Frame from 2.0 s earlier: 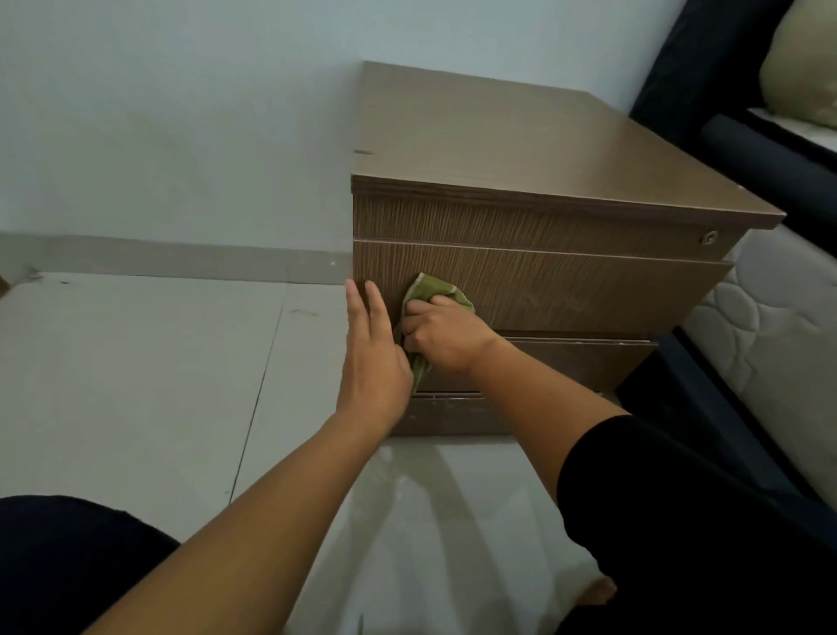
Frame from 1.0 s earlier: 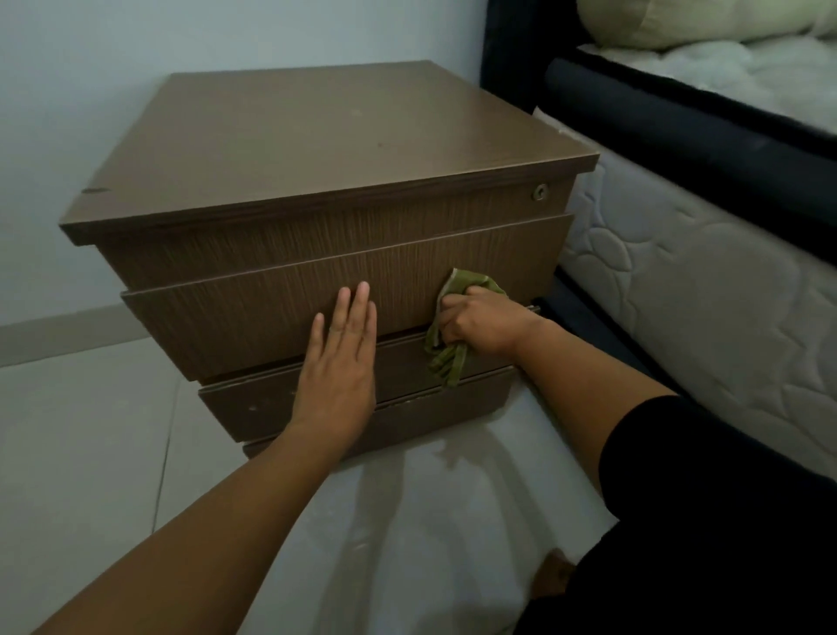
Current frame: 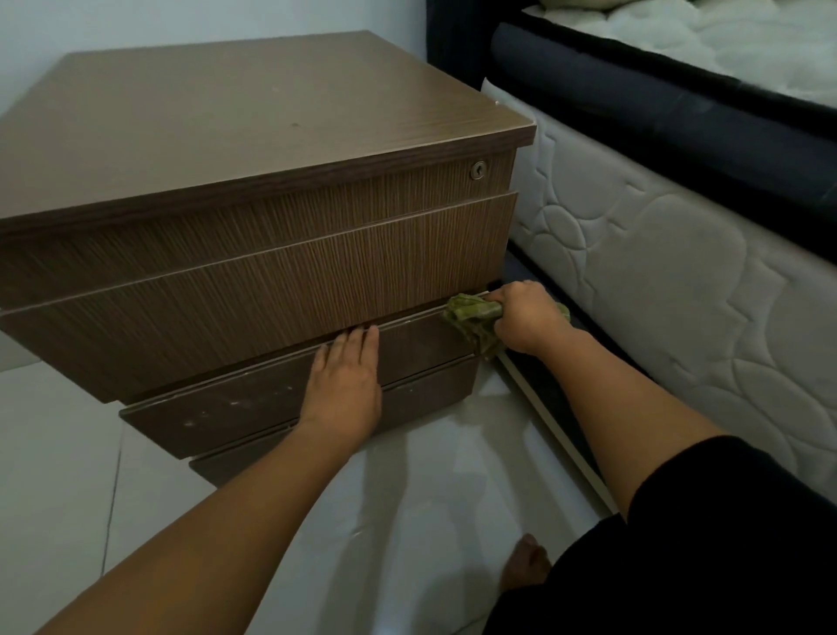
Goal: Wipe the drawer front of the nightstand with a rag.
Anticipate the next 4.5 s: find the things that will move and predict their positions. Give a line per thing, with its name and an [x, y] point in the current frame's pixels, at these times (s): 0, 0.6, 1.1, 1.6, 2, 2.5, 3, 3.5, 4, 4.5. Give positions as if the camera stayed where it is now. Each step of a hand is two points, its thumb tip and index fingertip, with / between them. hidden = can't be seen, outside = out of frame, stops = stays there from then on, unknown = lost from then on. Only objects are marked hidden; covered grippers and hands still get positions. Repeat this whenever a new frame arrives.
green striped rag: [479, 318] [489, 289] [446, 317] [388, 344] [275, 383] [162, 426] [171, 476] [212, 425] [228, 466] [200, 470]
brown wood-grain drawer: [314, 384] [309, 408] [334, 400] [329, 403] [347, 402] [318, 408] [311, 416] [320, 382] stops
left hand: [375, 371]/[371, 315] [381, 369]/[372, 324] [325, 375]/[315, 331] [263, 380]/[259, 367] [151, 360]/[179, 402] [29, 392]/[116, 424] [40, 414]/[133, 444] [61, 411]/[132, 419] [58, 406]/[135, 416] [160, 479]/[177, 493]
right hand: [502, 316]/[477, 306] [517, 304]/[503, 291] [469, 324]/[465, 319] [408, 346]/[404, 336] [294, 377]/[291, 368] [174, 427]/[170, 411] [190, 498]/[181, 467] [236, 424]/[229, 408] [241, 448]/[251, 454] [208, 465]/[202, 457]

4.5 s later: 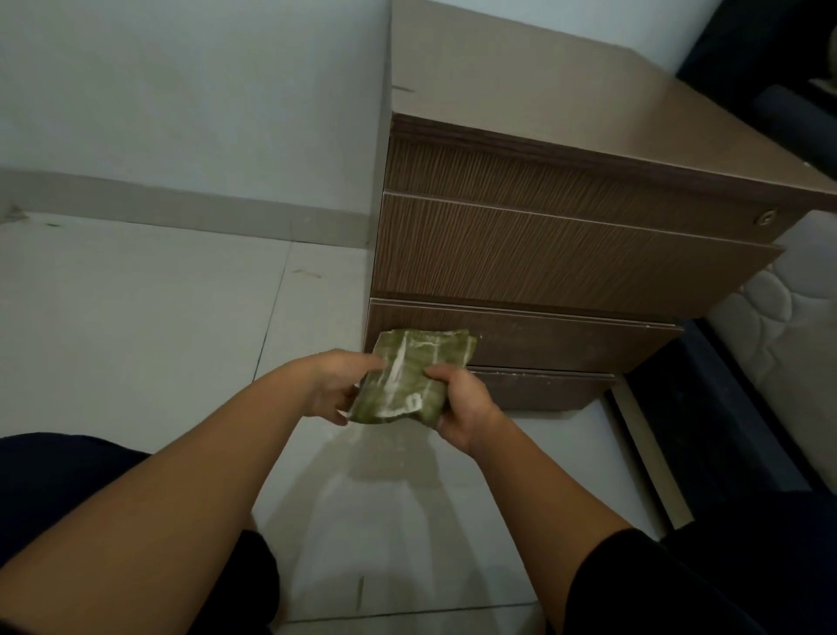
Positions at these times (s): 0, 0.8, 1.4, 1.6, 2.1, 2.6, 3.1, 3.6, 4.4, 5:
green striped rag: [411, 374] [415, 388] [404, 353] [411, 364] [398, 322] [410, 315] [467, 322] [542, 331] [667, 350] [678, 380]
left hand: [390, 368]/[383, 385] [364, 345]/[377, 366] [368, 360]/[359, 345] [373, 377]/[360, 361] [354, 326]/[373, 331] [381, 299]/[383, 322] [422, 311]/[418, 315] [471, 341]/[485, 307] [589, 350]/[595, 315] [613, 353]/[624, 315]
right hand: [421, 373]/[407, 365] [449, 357]/[408, 373] [427, 339]/[410, 341] [388, 359]/[406, 361] [398, 349]/[395, 328] [403, 342]/[411, 321] [456, 349]/[464, 325] [531, 354]/[540, 332] [656, 361]/[667, 350] [665, 391]/[697, 399]

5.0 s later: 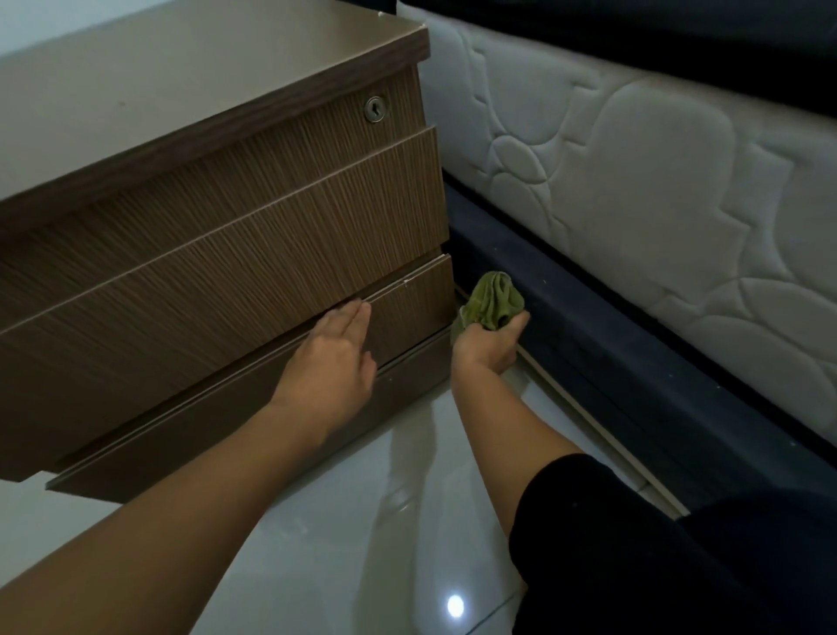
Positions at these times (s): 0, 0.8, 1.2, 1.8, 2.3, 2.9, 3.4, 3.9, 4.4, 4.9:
green striped rag: [490, 304] [431, 318] [368, 355] [234, 435] [124, 599] [203, 522] [201, 535] [180, 539] [297, 461] [397, 390]
brown wood-grain drawer: [373, 399] [373, 399] [373, 399] [373, 399] [373, 399] [373, 399] [370, 434] [360, 439] [362, 442] [353, 445]
left hand: [370, 344]/[364, 291] [335, 370]/[327, 310] [277, 403]/[270, 341] [141, 485]/[128, 420] [46, 521]/[50, 458] [136, 552]/[137, 500] [155, 563]/[164, 510] [151, 578]/[165, 545] [215, 534]/[224, 481] [265, 504]/[273, 462]
right hand: [482, 325]/[522, 309] [430, 349]/[430, 322] [372, 386]/[368, 365] [238, 465]/[231, 448] [100, 529]/[114, 527] [205, 527]/[210, 475] [206, 533]/[220, 503] [197, 539]/[185, 509] [313, 465]/[293, 429] [416, 400]/[401, 361]

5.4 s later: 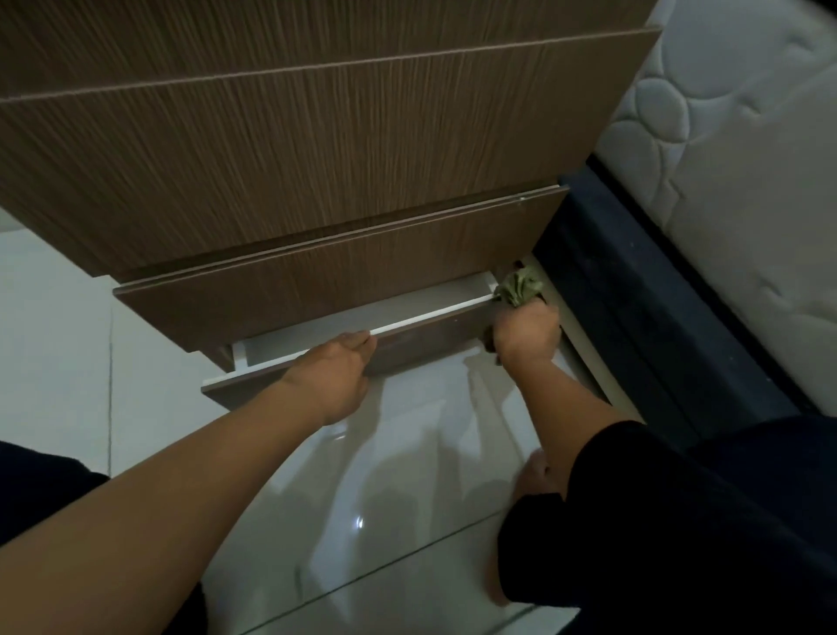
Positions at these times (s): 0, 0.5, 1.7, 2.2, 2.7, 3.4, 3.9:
green striped rag: [518, 293] [473, 325] [491, 283] [389, 314] [266, 348] [241, 411] [246, 368]
brown wood-grain drawer: [379, 354] [385, 342] [367, 332] stops
left hand: [368, 369]/[375, 327] [361, 367]/[382, 327] [329, 364]/[330, 315] [277, 380]/[269, 329] [199, 384]/[200, 347] [179, 387]/[182, 376] [205, 376]/[215, 378]
right hand: [516, 314]/[526, 310] [485, 325]/[480, 323] [483, 296]/[505, 289] [384, 324]/[398, 316] [262, 359]/[274, 353] [240, 408]/[243, 409] [238, 361]/[224, 364]

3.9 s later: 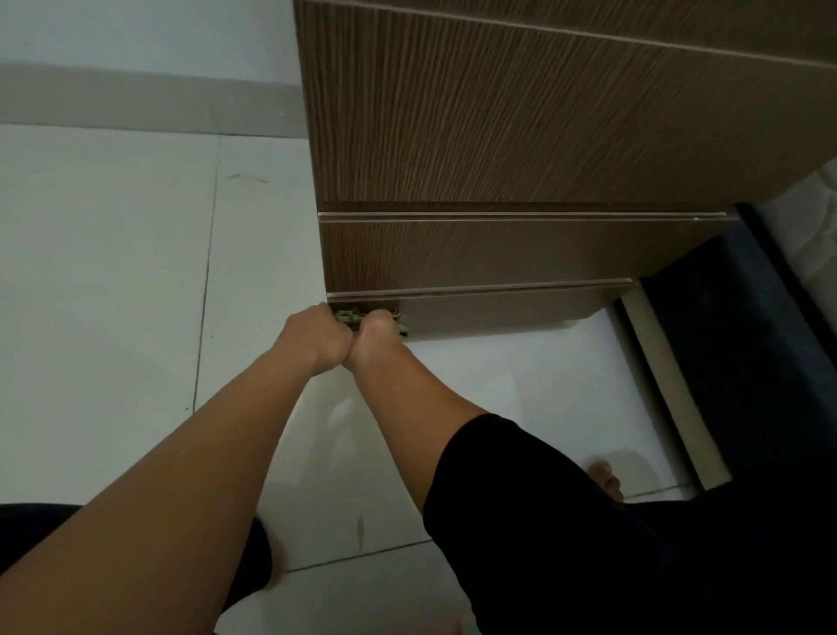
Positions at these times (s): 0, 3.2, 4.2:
green striped rag: [364, 321] [400, 321] [344, 286]
left hand: [339, 320]/[338, 324] [355, 277]/[346, 280] [315, 256]/[341, 267]
right hand: [361, 312]/[341, 311] [413, 314]/[408, 315] [388, 275]/[345, 264]

